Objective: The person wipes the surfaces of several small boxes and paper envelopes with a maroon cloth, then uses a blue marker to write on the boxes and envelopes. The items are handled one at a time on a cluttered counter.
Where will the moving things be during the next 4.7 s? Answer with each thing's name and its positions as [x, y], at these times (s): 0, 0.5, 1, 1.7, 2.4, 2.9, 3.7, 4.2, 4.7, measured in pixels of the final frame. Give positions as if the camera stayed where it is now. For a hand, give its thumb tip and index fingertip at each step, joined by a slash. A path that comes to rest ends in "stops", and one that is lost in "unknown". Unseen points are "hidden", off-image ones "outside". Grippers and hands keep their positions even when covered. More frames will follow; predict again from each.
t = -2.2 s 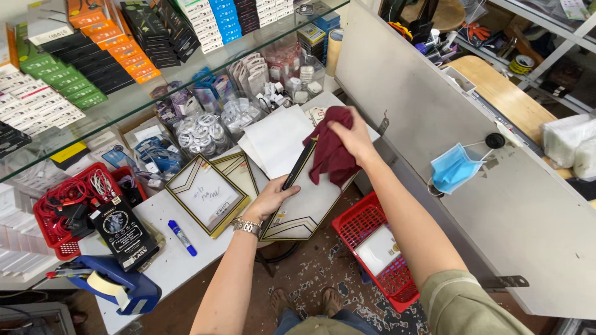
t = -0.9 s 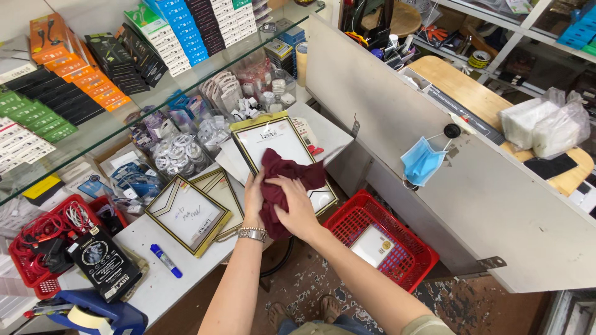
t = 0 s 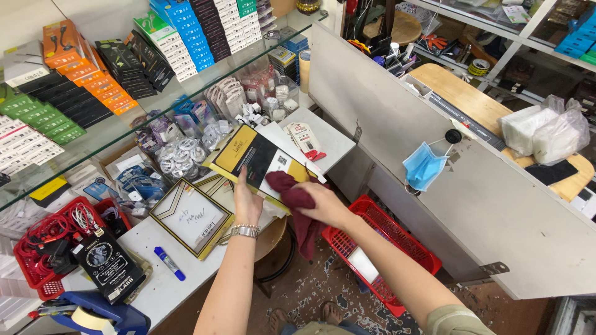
maroon cloth: [299, 207] [325, 158] [287, 175] [335, 172] [242, 184] [224, 208] [210, 182] [259, 152] [289, 175]
large white package with gold border: [261, 167] [290, 193] [257, 168] [266, 162] [250, 166] stops
gold-bordered package with handwriting: [192, 217] [192, 217] [192, 217] [192, 217] [189, 212] [183, 207] [209, 210] [253, 201] [276, 179]
left hand: [245, 167]/[249, 164] [260, 180]/[273, 176] [276, 176]/[276, 173] [253, 169]/[247, 171] [187, 220]/[173, 231] [186, 215]/[190, 216] [219, 205]/[219, 195] [252, 203]/[251, 189] [266, 184]/[264, 173]
right hand: [295, 211]/[291, 185] [314, 159]/[325, 144] [279, 189]/[286, 164] [328, 162]/[338, 154] [239, 168]/[242, 164] [208, 207]/[218, 190] [200, 187]/[200, 170] [251, 157]/[258, 140] [280, 197]/[279, 177]

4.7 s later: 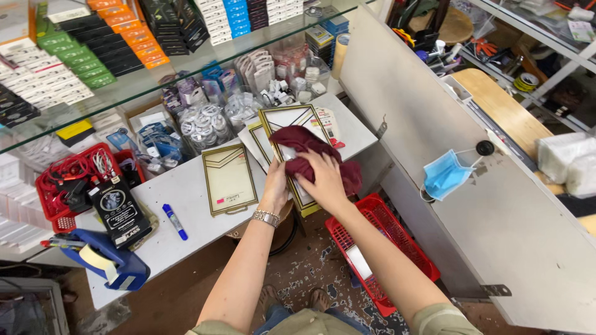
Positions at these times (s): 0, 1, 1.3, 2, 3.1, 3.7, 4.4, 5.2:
maroon cloth: [312, 155] [342, 159] [365, 137] [337, 138] [314, 134] [312, 154] [348, 171] [298, 147]
gold-bordered package with handwriting: [300, 156] [330, 177] [332, 185] [309, 173] [314, 176] [285, 150] [256, 149] [302, 147]
left hand: [287, 161]/[285, 150] [326, 155]/[324, 148] [315, 176]/[316, 168] [284, 161]/[286, 155] [301, 171]/[305, 161] [262, 147]/[265, 146] [242, 151]/[243, 150] [218, 171]/[200, 176]
right hand: [299, 176]/[302, 156] [325, 161]/[330, 138] [354, 133]/[364, 119] [331, 138]/[333, 134] [310, 138]/[321, 120] [316, 147]/[319, 137] [347, 159]/[355, 155] [304, 129]/[304, 129]

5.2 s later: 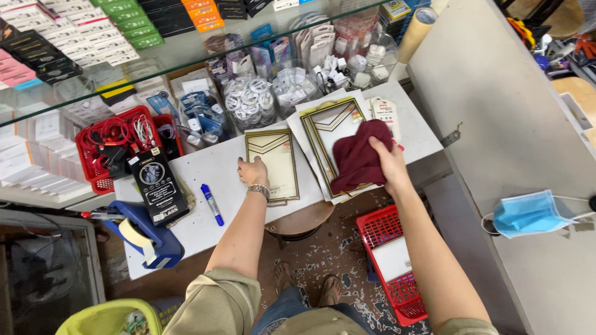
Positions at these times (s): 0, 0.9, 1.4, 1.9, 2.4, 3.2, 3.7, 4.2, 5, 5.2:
maroon cloth: [359, 156] [288, 176] [290, 158] [330, 134] [344, 139] [332, 141] [346, 130] [351, 142] [336, 155] [334, 169]
cream gold-bordered package with pink sticker: [272, 166] [262, 165] [262, 180] [313, 197] [317, 201] [306, 180] [314, 186] [317, 176] [271, 157] [292, 146]
left hand: [258, 157]/[237, 159] [263, 163]/[261, 166] [255, 171]/[267, 165] [306, 185]/[309, 178] [312, 190]/[312, 180] [294, 172]/[298, 166] [284, 174]/[292, 172] [288, 162]/[298, 158] [256, 158]/[263, 146] [300, 164]/[293, 145]
right hand: [374, 139]/[370, 135] [266, 188]/[272, 172] [270, 179]/[272, 156] [317, 134]/[328, 116] [347, 123]/[354, 113] [325, 163]/[339, 144] [343, 129]/[344, 120] [350, 151]/[361, 134] [335, 153]/[344, 139] [328, 169]/[331, 154]

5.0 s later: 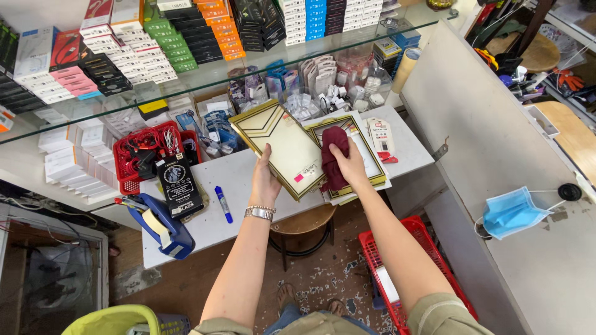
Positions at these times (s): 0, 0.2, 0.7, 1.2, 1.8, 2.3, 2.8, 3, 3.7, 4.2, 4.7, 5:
maroon cloth: [334, 156] [333, 170] [310, 142] [319, 127] [308, 169] [282, 186] stops
cream gold-bordered package with pink sticker: [278, 149] [296, 140] [313, 130] [298, 136] [247, 144] [320, 138] [353, 145] [312, 143] stops
white and tan box with gold seal: [388, 284] [388, 284] [388, 284] [388, 284] [388, 284] [388, 284] [388, 284] [388, 284] [388, 284] [388, 284] [411, 268] [406, 267]
left hand: [267, 144]/[272, 137] [302, 149]/[297, 137] [316, 170]/[310, 150] [302, 172]/[293, 135] [248, 164]/[231, 140] [312, 158]/[296, 143] [339, 161]/[335, 151] [368, 168]/[369, 162] [427, 258]/[428, 254] [402, 265]/[393, 255] [383, 263]/[378, 259] [378, 264]/[374, 259]
right hand: [332, 144]/[339, 135] [326, 159]/[329, 149] [304, 146]/[314, 117] [314, 124]/[318, 113] [302, 153]/[312, 148] [347, 158]/[350, 147] [379, 155]/[382, 147] [395, 160]/[394, 156] [469, 262]/[460, 255] [433, 282]/[429, 281] [406, 278]/[400, 281] [400, 282]/[397, 282]

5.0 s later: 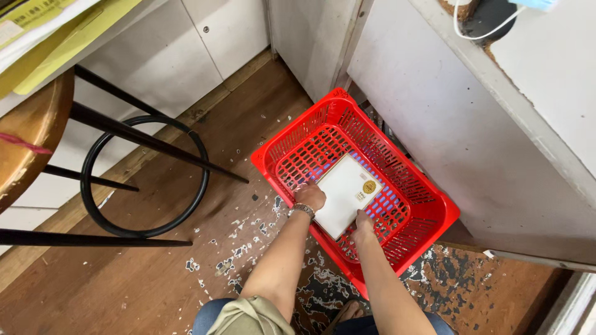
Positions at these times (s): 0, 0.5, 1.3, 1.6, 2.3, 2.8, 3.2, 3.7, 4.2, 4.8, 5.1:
maroon cloth: [21, 142] [21, 142] [21, 142] [21, 142] outside outside outside outside outside outside outside
white and tan box with gold seal: [343, 195] [336, 161] hidden hidden outside outside outside hidden hidden hidden hidden
left hand: [319, 193]/[311, 187] [305, 190]/[298, 166] unknown
right hand: [358, 206]/[354, 206] [366, 186]/[362, 171] unknown

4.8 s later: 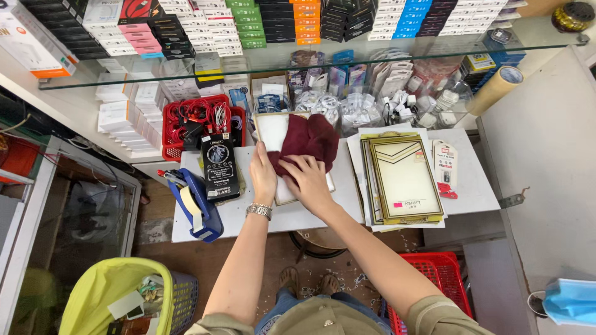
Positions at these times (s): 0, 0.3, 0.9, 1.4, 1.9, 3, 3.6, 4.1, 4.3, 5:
maroon cloth: [308, 144] [339, 163] [324, 144] [315, 170] [315, 170] [311, 185] [324, 156] [362, 179] stops
white and tan box with gold seal: [291, 156] [301, 166] [277, 174] [281, 154] [262, 148] [268, 151] [274, 159] [284, 156] [293, 156] [296, 158]
left hand: [262, 144]/[267, 145] [285, 160]/[273, 152] [288, 171]/[278, 168] [268, 155]/[261, 151] [281, 145]/[273, 144] [247, 158]/[251, 150] [255, 165]/[256, 156] [258, 157]/[264, 151] [270, 160]/[281, 159] [283, 169]/[281, 165]
right hand: [288, 179]/[283, 163] [336, 144]/[336, 135] [308, 135]/[306, 131] [320, 147]/[321, 142] [295, 179]/[300, 163] [315, 149]/[315, 138] [323, 141]/[324, 133] [319, 125]/[306, 142] [307, 136]/[303, 134] [306, 170]/[308, 144]

